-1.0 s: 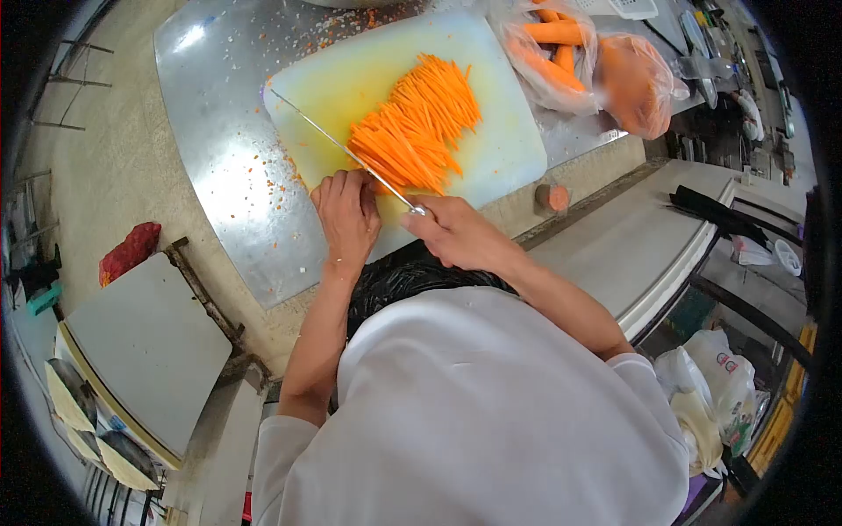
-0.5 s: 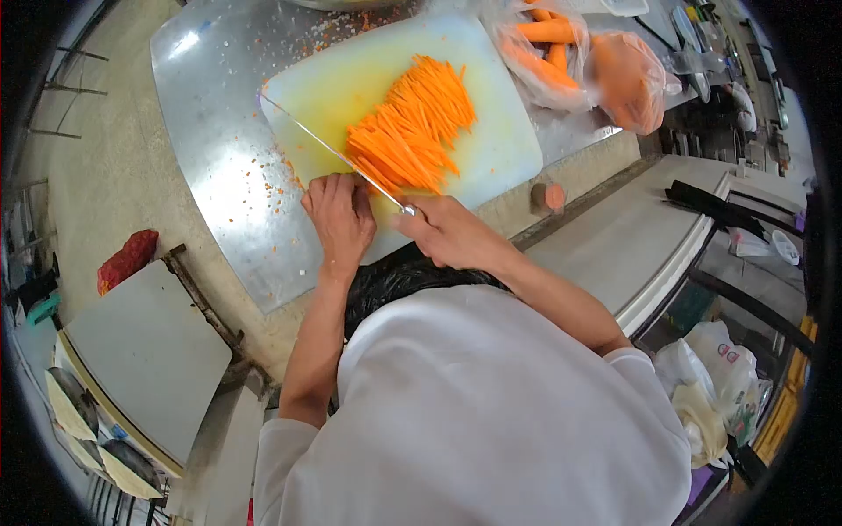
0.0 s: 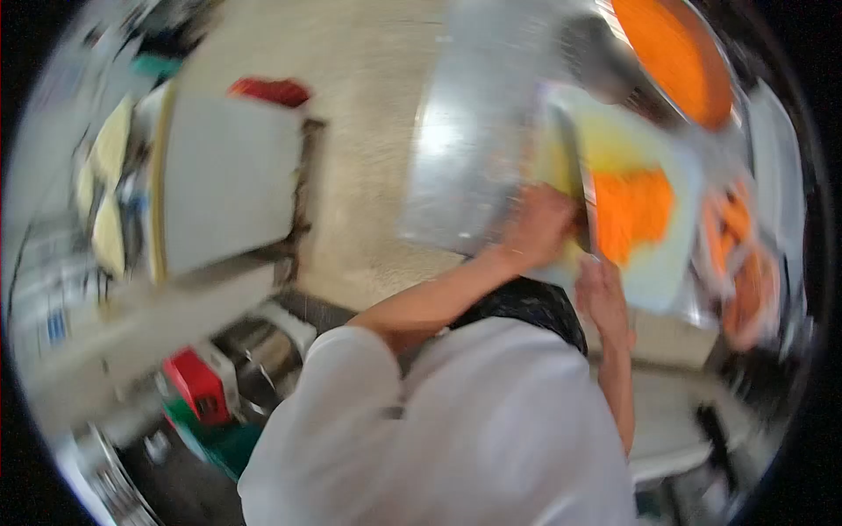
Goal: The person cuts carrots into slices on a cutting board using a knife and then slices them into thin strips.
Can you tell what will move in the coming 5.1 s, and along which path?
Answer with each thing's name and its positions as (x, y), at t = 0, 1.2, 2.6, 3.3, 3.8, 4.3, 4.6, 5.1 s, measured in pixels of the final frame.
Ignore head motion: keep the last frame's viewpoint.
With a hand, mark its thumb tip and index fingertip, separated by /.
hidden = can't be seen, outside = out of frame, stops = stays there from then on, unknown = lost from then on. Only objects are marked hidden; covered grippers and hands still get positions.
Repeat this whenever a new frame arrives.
cleaver with wooden handle: (583, 197) (585, 200) (576, 211) (633, 228) (613, 238) (653, 280) (697, 241) (681, 251)
left hand: (562, 224)/(561, 218) (542, 220)/(555, 204) (545, 217)/(552, 208) (606, 233)/(606, 223) (626, 231)/(623, 223) (615, 181)/(600, 177) (576, 208)/(541, 187) (627, 181)/(600, 147)
right hand: (583, 256)/(574, 271) (584, 267)/(573, 255) (577, 271)/(570, 275) (626, 302)/(630, 295) (603, 285)/(608, 274) (651, 342)/(654, 327) (682, 296)/(691, 280) (672, 302)/(662, 295)

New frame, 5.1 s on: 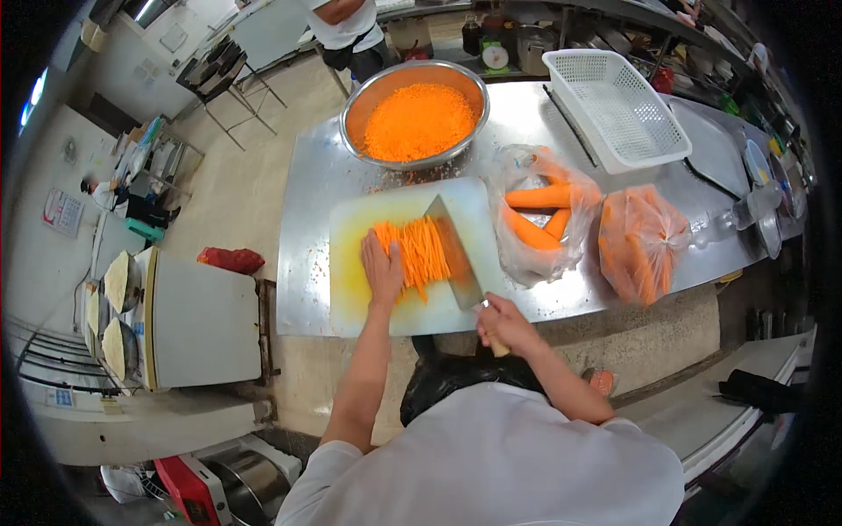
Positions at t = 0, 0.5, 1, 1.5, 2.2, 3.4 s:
cleaver with wooden handle: (458, 260) (468, 268) (469, 272) (454, 293) (479, 253) (395, 265)
pile of thin carrot strips: (413, 252) (408, 250) (409, 252) (400, 249) (384, 258) (394, 248)
left hand: (393, 239)/(368, 227) (446, 251)/(398, 229) (446, 242)/(384, 232) (432, 244)/(379, 234) (405, 265)/(354, 255) (399, 260)/(381, 226)
right hand: (474, 306)/(472, 307) (483, 306)/(481, 314) (481, 314)/(478, 315) (465, 323)/(466, 325) (482, 312)/(486, 305) (357, 315)/(370, 311)

